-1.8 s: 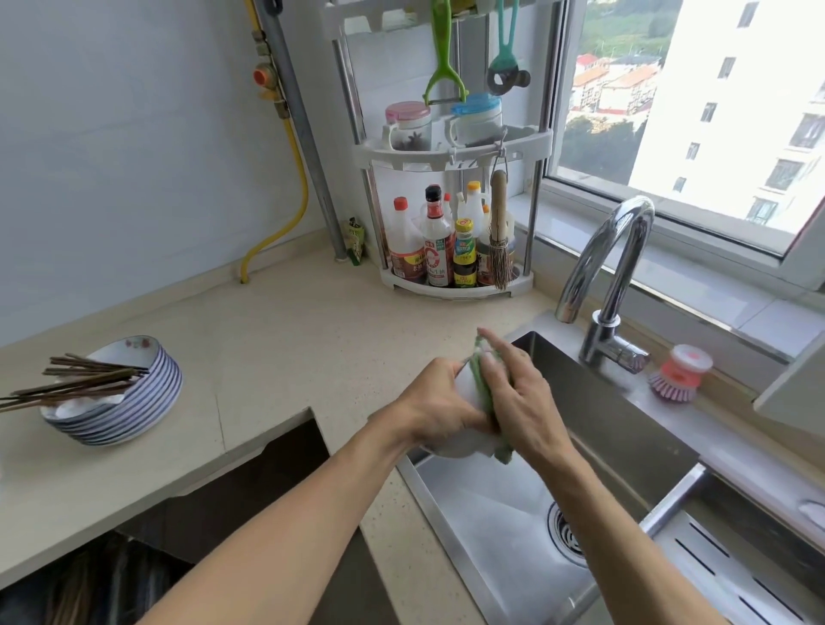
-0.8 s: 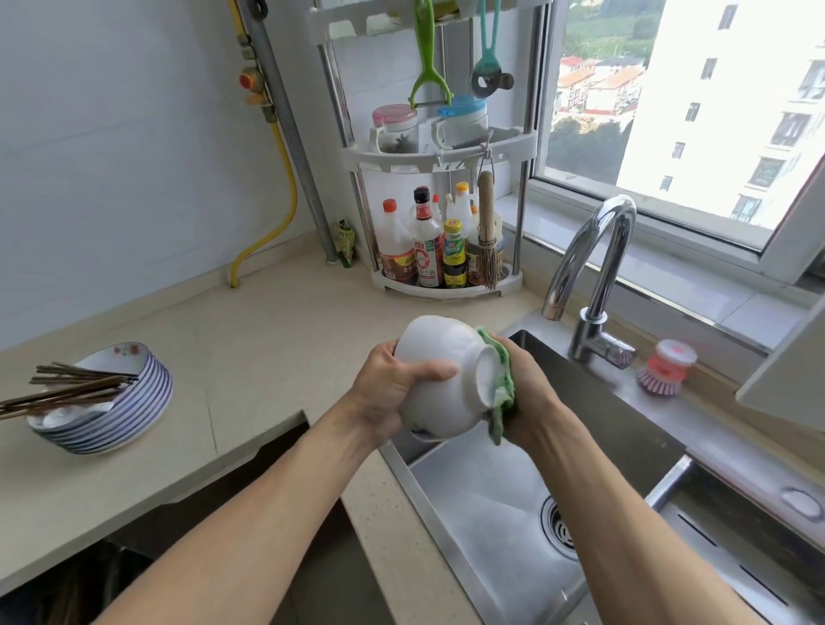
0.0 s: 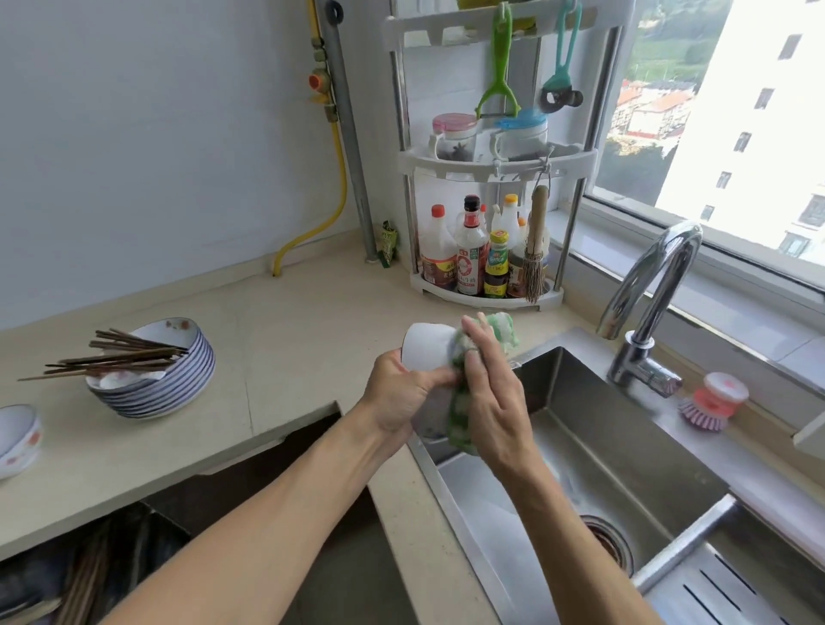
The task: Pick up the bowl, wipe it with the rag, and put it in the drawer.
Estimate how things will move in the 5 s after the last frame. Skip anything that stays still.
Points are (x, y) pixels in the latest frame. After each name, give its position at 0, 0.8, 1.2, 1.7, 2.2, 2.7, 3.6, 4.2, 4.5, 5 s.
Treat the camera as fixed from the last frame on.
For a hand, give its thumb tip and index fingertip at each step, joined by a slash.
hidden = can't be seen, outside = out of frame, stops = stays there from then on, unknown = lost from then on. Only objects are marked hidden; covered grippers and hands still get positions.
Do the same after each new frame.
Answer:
white bowl with blue flower: (433, 376) (25, 573) outside outside outside outside outside stops
blue-rimmed white bowl with red flower: (15, 441) (15, 441) (15, 441) (15, 441) (15, 441) (15, 441) (15, 441) (10, 442) (2, 446) (30, 451)
green and white striped rag: (469, 378) (201, 516) outside outside outside outside (16, 544) (47, 458) (34, 460) (61, 486)
left hand: (467, 374)/(455, 359) (57, 570)/(100, 512) outside outside outside outside outside outside outside outside
right hand: (469, 350)/(459, 316) (159, 476)/(160, 490) (29, 594)/(40, 584) outside outside outside outside/(28, 495) (14, 448)/(40, 442) (25, 449)/(28, 443) (44, 467)/(58, 465)

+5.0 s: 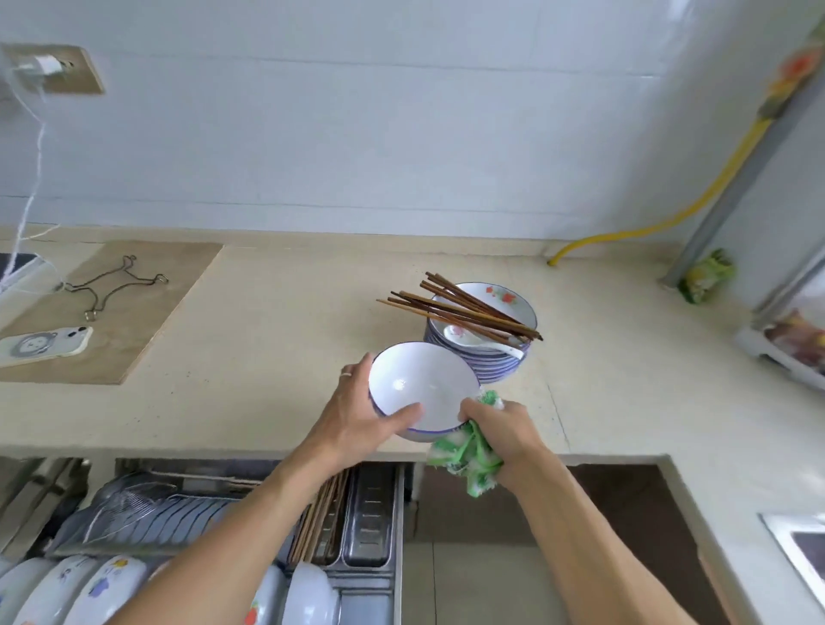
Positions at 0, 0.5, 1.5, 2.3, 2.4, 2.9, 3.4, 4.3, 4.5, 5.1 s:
blue-rimmed white bowl with red flower: (423, 389) (745, 491) outside outside outside outside outside outside outside outside
green and white striped rag: (468, 448) outside outside outside outside outside outside outside outside outside
left hand: (423, 405)/(387, 359) (705, 454)/(708, 473) outside outside outside outside outside outside outside outside
right hand: (456, 421)/(461, 422) (820, 559)/(817, 559) outside outside outside outside outside outside outside outside

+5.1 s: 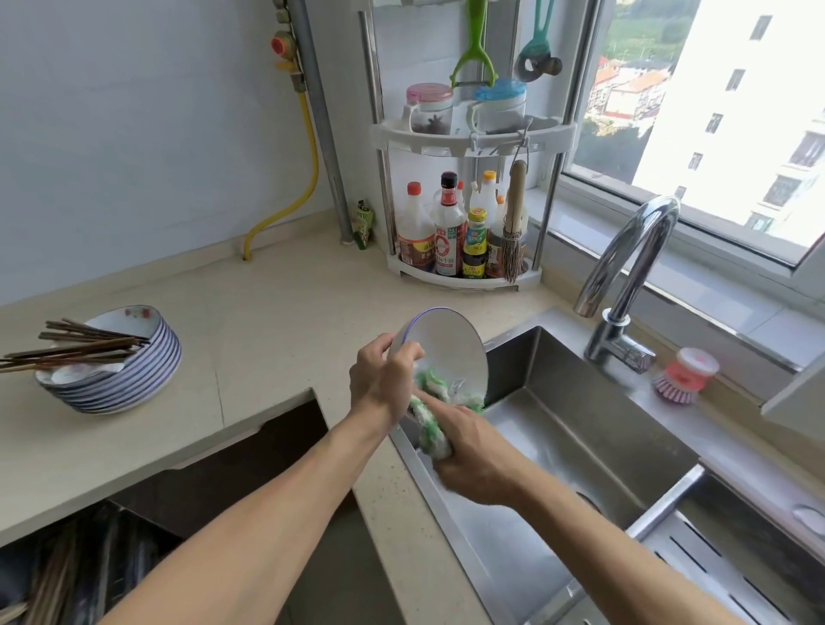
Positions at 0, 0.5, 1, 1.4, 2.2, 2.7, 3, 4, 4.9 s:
blue-rimmed white bowl with red flower: (440, 362) (443, 347) (434, 353) (436, 402) (469, 389) (474, 409) (470, 401) (473, 420) (517, 404)
green and white striped rag: (437, 412) (426, 400) (442, 380) (460, 360) (498, 419) (491, 431) (491, 406) (512, 406) (553, 434)
left hand: (417, 348)/(409, 367) (414, 342)/(412, 341) (411, 343)/(417, 330) (417, 363)/(419, 378) (455, 450)/(451, 432) (497, 431)/(492, 425) (493, 414)/(491, 406) (503, 433)/(505, 410) (528, 443)/(530, 410)
right hand: (445, 446)/(394, 385) (450, 422)/(442, 423) (444, 422)/(417, 353) (477, 402)/(429, 362) (498, 429)/(496, 428) (488, 366)/(485, 344) (486, 355)/(475, 340) (495, 366)/(491, 347) (533, 353)/(507, 370)

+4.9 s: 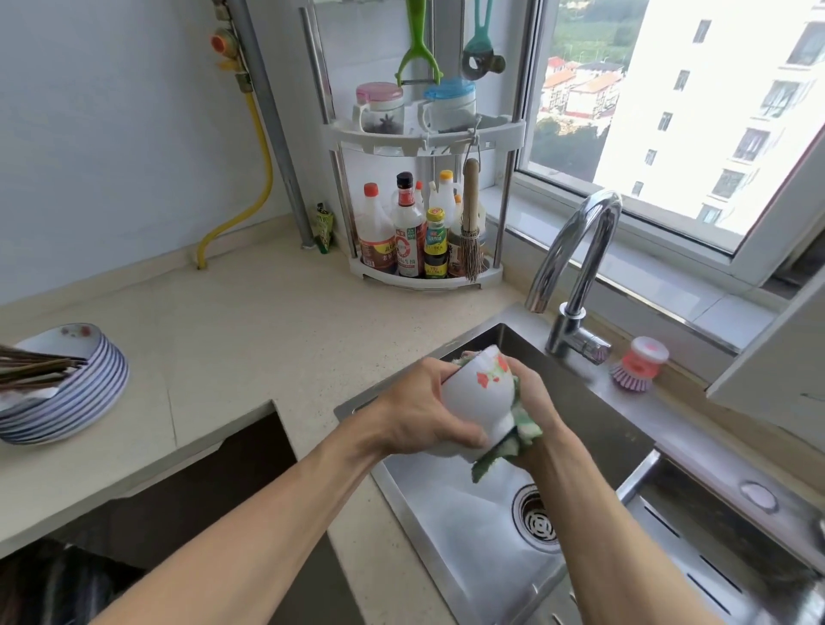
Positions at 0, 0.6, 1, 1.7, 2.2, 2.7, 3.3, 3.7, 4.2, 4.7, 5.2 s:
blue-rimmed white bowl with red flower: (472, 405) (464, 405) (463, 410) (460, 401) (444, 404) (413, 376) (320, 411) (134, 510) outside outside outside
green and white striped rag: (511, 432) (494, 415) (499, 424) (496, 438) (477, 445) (457, 398) (372, 425) (214, 506) outside outside outside
left hand: (484, 444)/(486, 409) (482, 436)/(475, 414) (480, 440)/(474, 419) (489, 433)/(477, 400) (470, 431)/(467, 401) (443, 365)/(419, 354) (350, 423)/(350, 396) (179, 508)/(168, 485) outside outside outside
right hand: (489, 351)/(462, 371) (482, 334)/(456, 339) (479, 337)/(456, 351) (488, 349)/(469, 356) (461, 338)/(443, 328) (464, 326)/(437, 345) (323, 339)/(308, 334) (149, 421)/(132, 417) outside outside outside

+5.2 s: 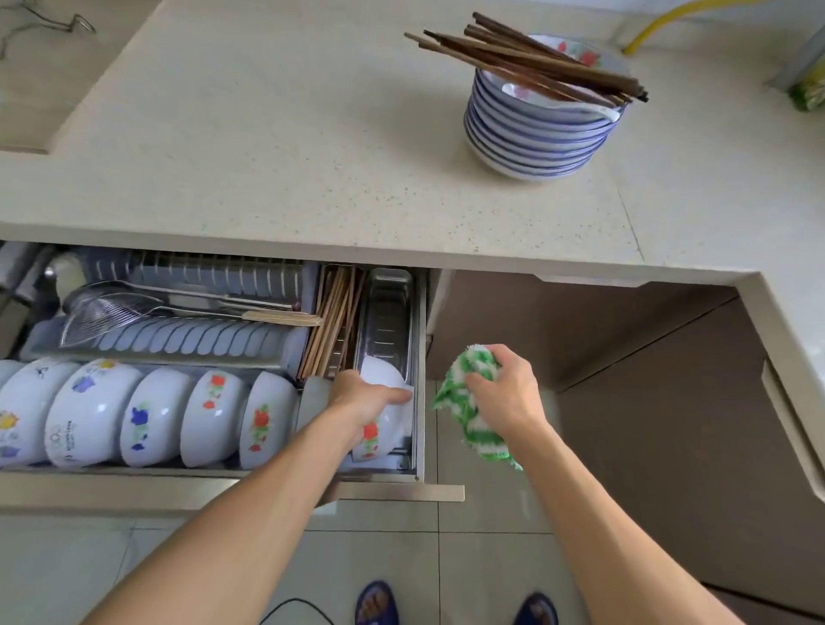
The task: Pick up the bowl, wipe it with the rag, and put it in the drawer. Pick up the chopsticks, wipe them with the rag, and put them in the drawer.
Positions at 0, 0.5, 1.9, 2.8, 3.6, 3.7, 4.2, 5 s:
green and white striped rag: (472, 403) (459, 400) (701, 145) (676, 104) (725, 82) (759, 39) outside outside
bunch of brown wooden chopsticks: (531, 63) (531, 63) (531, 63) (539, 66) (540, 24) outside outside outside
left hand: (411, 388)/(370, 378) (403, 399)/(378, 395) (579, 86)/(575, 64) (522, 63)/(534, 62) (516, 25)/(541, 21) outside outside outside
right hand: (476, 376)/(470, 353) (460, 372)/(454, 353) (699, 96)/(695, 89) (673, 69)/(665, 73) (741, 37)/(736, 35) outside outside outside

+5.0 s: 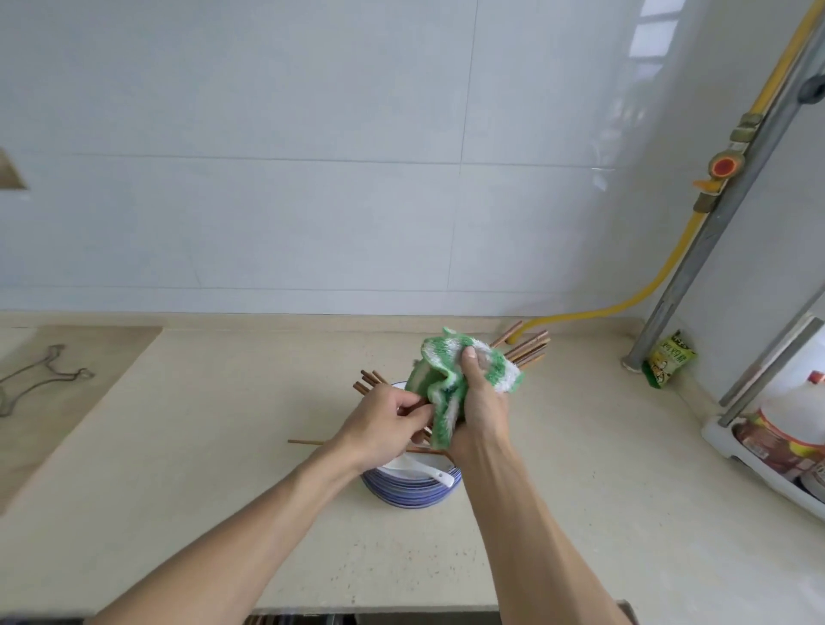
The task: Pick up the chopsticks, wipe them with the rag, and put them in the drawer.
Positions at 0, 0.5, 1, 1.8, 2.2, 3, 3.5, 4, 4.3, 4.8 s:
green and white striped rag: (456, 378) (464, 362) (476, 359) (438, 363) (430, 351) (468, 346) (408, 320) (438, 334) (428, 343) (471, 324)
bunch of brown wooden chopsticks: (464, 384) (439, 377) (417, 384) (394, 392) (396, 366) (384, 369) (395, 328) (401, 355) (393, 360) (388, 356)
left hand: (427, 407)/(421, 435) (408, 383)/(406, 403) (382, 390)/(384, 410) (383, 373)/(381, 397) (377, 364)/(374, 395) (349, 366)/(336, 402) (378, 347)/(374, 380) (376, 363)/(375, 397) (375, 362)/(366, 402) (354, 358)/(358, 385)
right hand: (460, 350)/(447, 358) (464, 332)/(446, 339) (482, 327)/(468, 331) (443, 344)/(435, 352) (427, 327)/(421, 340) (480, 326)/(485, 337) (449, 307)/(405, 307) (428, 313)/(423, 322) (411, 331)/(409, 337) (459, 298)/(444, 305)

